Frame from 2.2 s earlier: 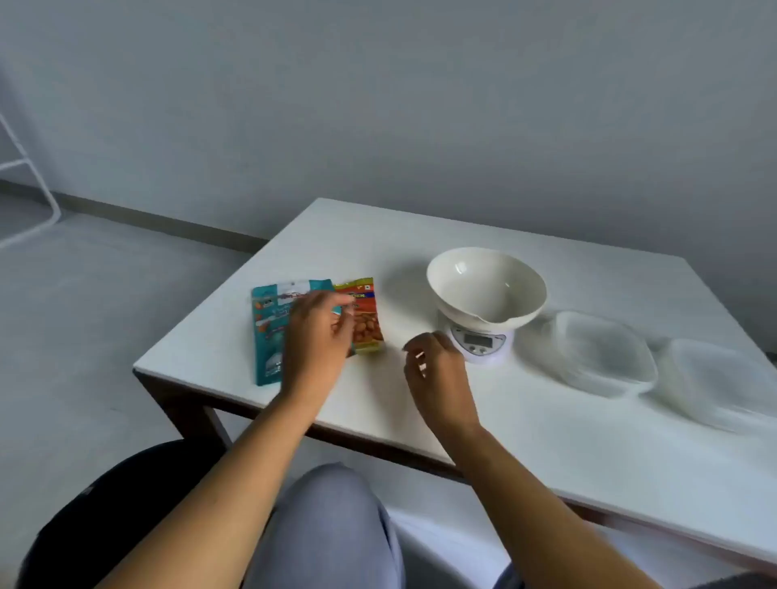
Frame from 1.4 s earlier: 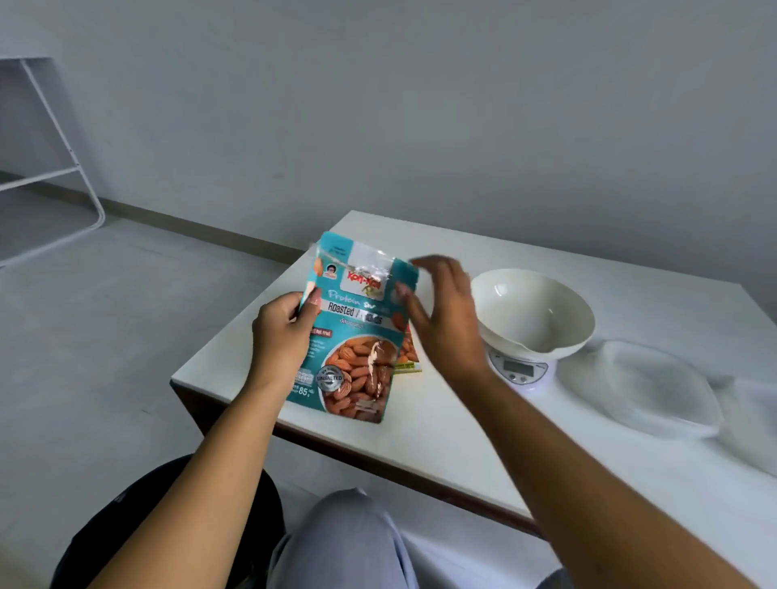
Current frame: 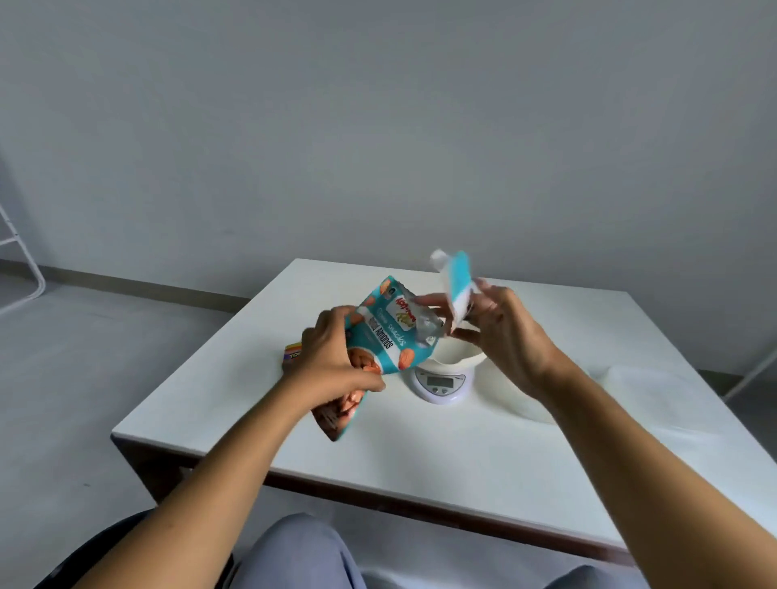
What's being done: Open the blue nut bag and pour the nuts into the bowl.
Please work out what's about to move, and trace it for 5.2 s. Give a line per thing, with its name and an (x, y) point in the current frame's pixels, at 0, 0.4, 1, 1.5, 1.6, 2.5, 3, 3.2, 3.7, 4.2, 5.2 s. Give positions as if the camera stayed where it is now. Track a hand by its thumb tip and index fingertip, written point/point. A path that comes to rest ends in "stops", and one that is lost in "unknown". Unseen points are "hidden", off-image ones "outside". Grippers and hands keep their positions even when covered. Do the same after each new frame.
blue almond bag: (378, 346) (378, 320) (396, 283) (422, 286) (423, 287) (410, 284) (417, 323) (417, 332) (417, 347) (423, 349) (356, 347)
left hand: (385, 385)/(361, 314) (384, 361)/(379, 291) (402, 307)/(399, 279) (431, 305)/(417, 275) (431, 305)/(420, 276) (419, 302)/(406, 270) (421, 324)/(401, 310) (417, 333)/(409, 316) (411, 278)/(411, 295) (387, 270)/(384, 282) (298, 288)/(315, 311)
right hand: (471, 280)/(423, 312) (436, 327)/(428, 324) (398, 335)/(415, 319) (409, 325)/(418, 321) (410, 326)/(419, 322) (468, 325)/(459, 306) (480, 270)/(470, 285) (473, 267)/(476, 282) (450, 282)/(449, 270) (441, 291)/(459, 261) (375, 347)/(391, 316)

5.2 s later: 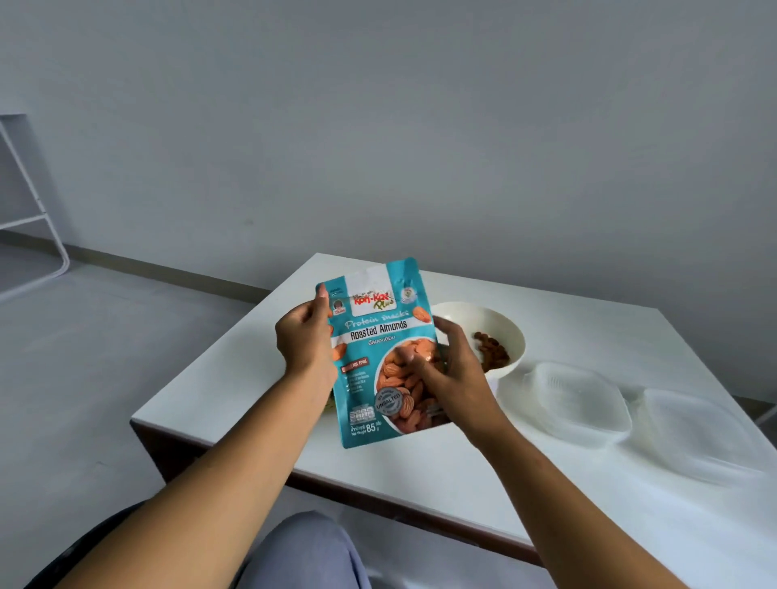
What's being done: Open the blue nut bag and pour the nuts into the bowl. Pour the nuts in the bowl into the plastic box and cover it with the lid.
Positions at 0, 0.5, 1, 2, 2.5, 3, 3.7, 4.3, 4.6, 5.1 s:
blue almond bag: (385, 352) (293, 381) (272, 391) (267, 397) stops
white bowl: (481, 340) (481, 340) (481, 340) (481, 340) (481, 340) (481, 340) (481, 340) (481, 340) (483, 349) (503, 361)
clear plastic box: (574, 410) (574, 410) (574, 410) (574, 410) (511, 455) (508, 458) (503, 468) (488, 460) stops
clear plastic lid: (580, 397) (580, 397) (580, 397) (580, 397) (513, 439) (509, 443) (512, 447) (394, 401) stops
left hand: (326, 287)/(342, 311) (265, 372)/(267, 371) (255, 391)/(243, 371) (481, 461)/(477, 423) (489, 432)/(475, 398) (533, 513)/(526, 407) (545, 498)/(528, 399) (407, 392)/(376, 361) (398, 389)/(370, 362) (391, 387)/(367, 359)
right hand: (403, 353)/(421, 322) (336, 372)/(339, 367) (337, 409)/(342, 374) (563, 427)/(568, 401) (563, 448)/(558, 427) (558, 438)/(557, 467) (554, 445)/(553, 473) (536, 368)/(526, 394) (517, 361)/(514, 374) (545, 395)/(538, 389)

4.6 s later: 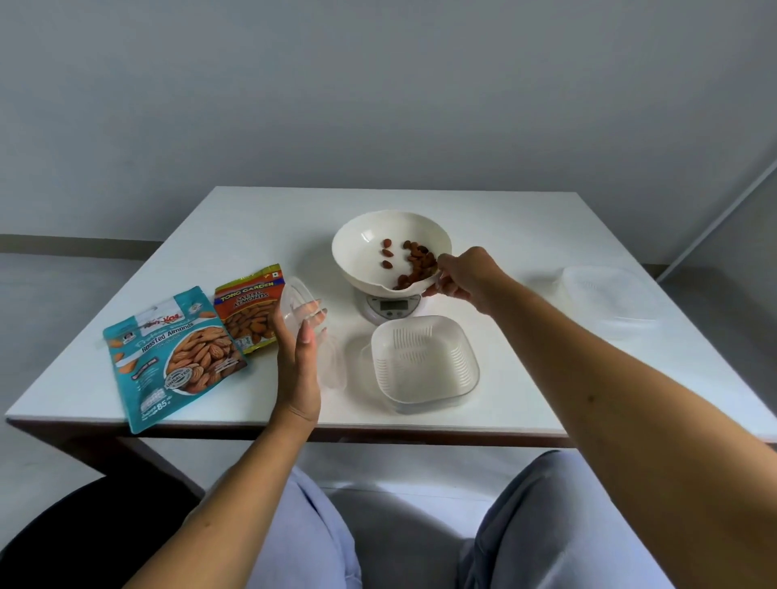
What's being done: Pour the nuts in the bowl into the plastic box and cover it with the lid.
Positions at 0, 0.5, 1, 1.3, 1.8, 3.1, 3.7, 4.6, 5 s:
white bowl: (391, 253) (405, 255) (423, 283) (428, 276) (402, 241) (387, 247) stops
clear plastic box: (424, 362) (424, 362) (424, 362) (424, 362) (424, 362) (434, 370) (469, 344) (497, 286) (498, 293)
clear plastic lid: (312, 330) (312, 334) (309, 333) (310, 333) (311, 334) (437, 353) (470, 330) (498, 274) (499, 279)
left hand: (312, 316)/(288, 295) (304, 315)/(283, 292) (298, 311)/(281, 297) (303, 311)/(285, 296) (305, 314)/(286, 293) (477, 408)/(457, 306) (478, 384)/(449, 312) (498, 308)/(468, 270) (477, 341)/(457, 291)
right hand: (443, 264)/(442, 279) (471, 292)/(464, 287) (482, 302)/(480, 288) (482, 294)/(481, 276) (456, 253)/(459, 241) (480, 337)/(487, 374) (531, 320)/(527, 348) (535, 289)/(539, 276) (542, 325)/(541, 311)

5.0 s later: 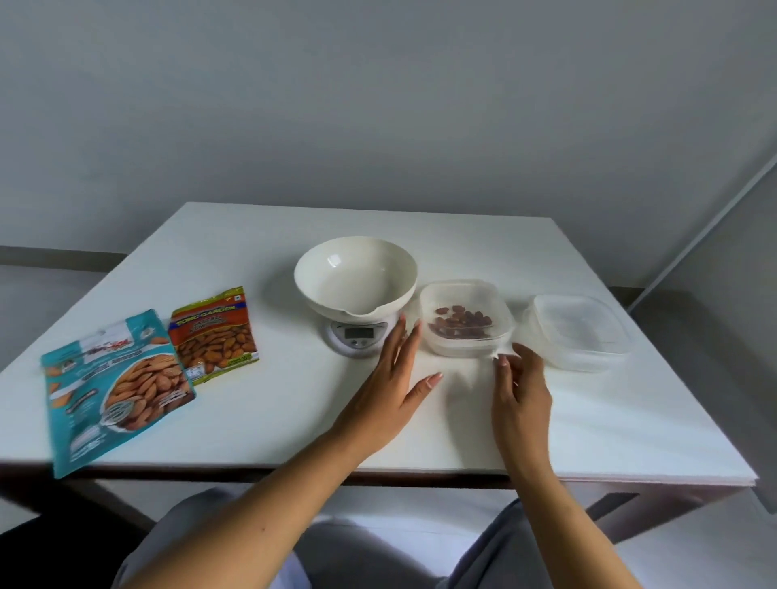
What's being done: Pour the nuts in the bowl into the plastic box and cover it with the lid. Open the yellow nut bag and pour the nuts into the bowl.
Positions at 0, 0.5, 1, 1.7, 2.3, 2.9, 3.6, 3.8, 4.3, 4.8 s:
yellow and orange almond bag: (214, 335) (214, 335) (198, 333) (229, 330) (276, 373) (268, 326) (271, 248) (293, 235) (317, 243) (328, 246)
left hand: (439, 375)/(422, 321) (207, 349)/(200, 324) (190, 362)/(169, 340) (204, 298)/(222, 316) (253, 314)/(262, 332) (320, 366)/(233, 280) (279, 279)/(274, 242) (291, 260)/(286, 226) (317, 265)/(310, 221) (325, 260)/(336, 215)
right hand: (507, 359)/(507, 343) (291, 368)/(295, 354) (221, 332)/(241, 328) (270, 335)/(283, 341) (330, 280)/(321, 280) (309, 289)/(307, 267) (323, 293)/(304, 291) (316, 289)/(294, 289) (309, 298)/(285, 292) (311, 297)/(288, 292)

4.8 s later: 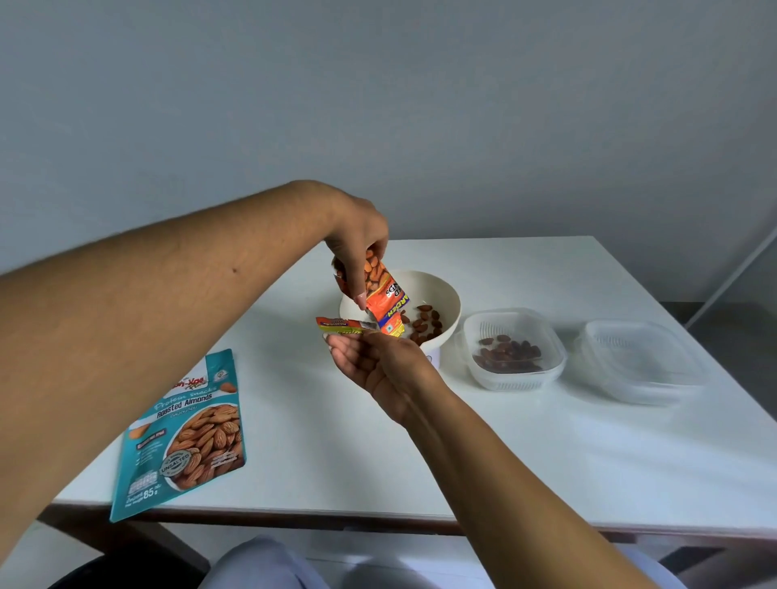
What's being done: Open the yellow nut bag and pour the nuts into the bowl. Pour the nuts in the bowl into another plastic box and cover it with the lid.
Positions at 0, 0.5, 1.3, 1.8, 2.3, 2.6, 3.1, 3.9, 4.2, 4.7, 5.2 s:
yellow and orange almond bag: (374, 287) (365, 287) (356, 322) (381, 373) (375, 389) (352, 398) (259, 394) (247, 400) (251, 407) stops
clear plastic box: (635, 368) (635, 368) (635, 368) (635, 368) (635, 368) (635, 368) (635, 368) (635, 368) (635, 368) (629, 369) (527, 455)
clear plastic lid: (641, 353) (641, 353) (641, 353) (641, 353) (641, 353) (641, 353) (641, 353) (641, 353) (641, 353) (631, 350) (522, 425)
left hand: (371, 299)/(378, 253) (348, 305)/(367, 253) (343, 329)/(337, 320) (362, 345)/(360, 350) (326, 317)/(316, 326) (312, 321)/(324, 342) (206, 348)/(227, 358) (244, 414)/(248, 402) (357, 436)/(370, 418) (461, 457)/(463, 421) (479, 512)/(458, 407)
right hand: (358, 337)/(337, 334) (360, 333)/(337, 330) (425, 296)/(403, 298) (406, 295)/(409, 283) (389, 307)/(389, 292) (361, 321)/(369, 303) (278, 409)/(287, 366) (274, 410)/(270, 385) (406, 401)/(396, 382) (601, 384)/(619, 355) (505, 480)/(496, 444)

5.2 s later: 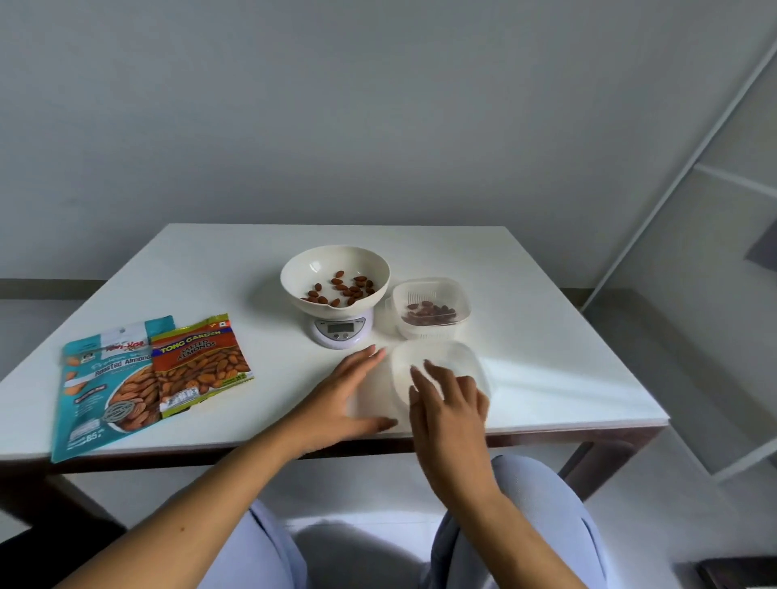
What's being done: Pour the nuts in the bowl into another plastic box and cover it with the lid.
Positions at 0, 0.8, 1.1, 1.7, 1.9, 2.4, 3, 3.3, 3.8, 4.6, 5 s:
white bowl: (335, 281) (335, 281) (335, 281) (335, 281) (335, 281) (334, 276) (358, 281) (363, 296) (351, 254) (331, 277) (329, 275)
clear plastic box: (438, 384) (380, 388) (383, 386) (366, 373) stops
clear plastic lid: (438, 368) (380, 375) (380, 373) (291, 348) (268, 354) (265, 355) (271, 355) (271, 355) (270, 354) (275, 353) (348, 368)
left hand: (398, 421)/(385, 349) (403, 427)/(403, 334) (411, 421)/(402, 336) (307, 346)/(279, 294) (281, 343)/(252, 300) (275, 343)/(246, 304) (279, 344)/(248, 303) (279, 345)/(248, 303) (282, 342)/(252, 304) (290, 350)/(260, 304) (375, 411)/(367, 319)
right hand: (417, 393)/(413, 372) (420, 352)/(423, 383) (420, 352)/(428, 382) (422, 347)/(422, 365) (419, 319)/(416, 323) (381, 290)/(383, 294) (405, 304)/(411, 288) (409, 305)/(415, 284) (396, 290)/(410, 258) (378, 279)/(389, 279) (419, 323)/(417, 334)

